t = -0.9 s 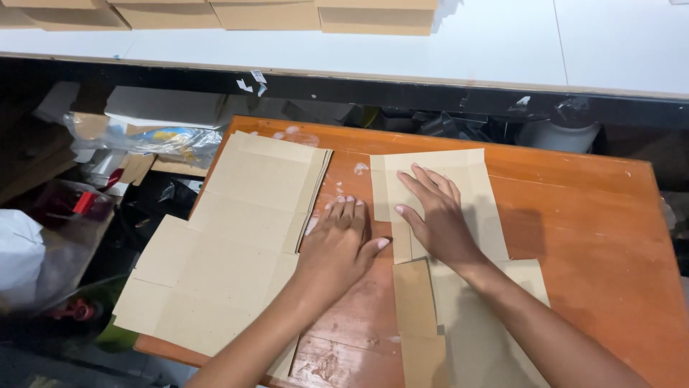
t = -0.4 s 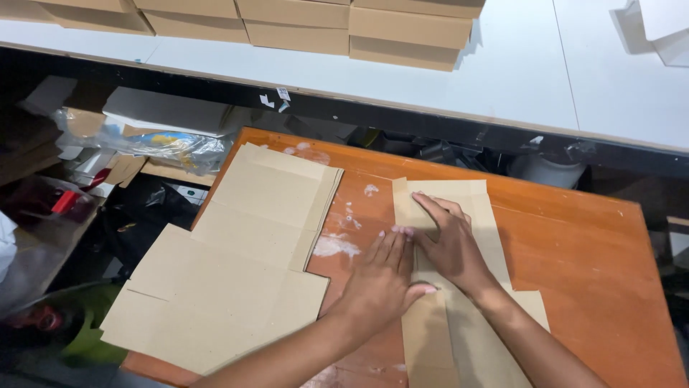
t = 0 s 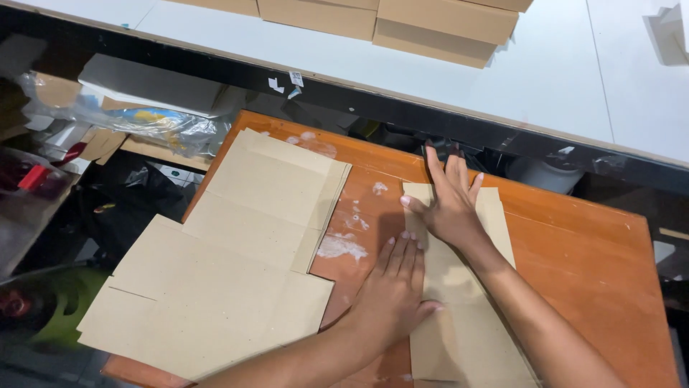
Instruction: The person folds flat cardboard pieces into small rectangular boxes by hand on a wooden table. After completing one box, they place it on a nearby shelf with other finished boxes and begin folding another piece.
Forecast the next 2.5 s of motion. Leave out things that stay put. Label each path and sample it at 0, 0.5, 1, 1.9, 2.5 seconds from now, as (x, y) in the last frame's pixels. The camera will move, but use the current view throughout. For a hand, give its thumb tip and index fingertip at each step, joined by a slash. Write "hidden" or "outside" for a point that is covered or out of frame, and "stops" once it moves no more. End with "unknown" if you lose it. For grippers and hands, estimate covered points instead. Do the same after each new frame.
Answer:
flat brown cardboard box blank: (465, 299) (462, 299) (466, 302) (460, 301) (479, 308)
left hand: (444, 308)/(419, 243) (448, 319)/(420, 244) (446, 316)/(422, 245) (447, 315)/(422, 244) (456, 330)/(425, 265)
right hand: (401, 195)/(428, 147) (401, 195)/(424, 149) (392, 213)/(419, 158) (404, 179)/(412, 155) (501, 207)/(512, 183)

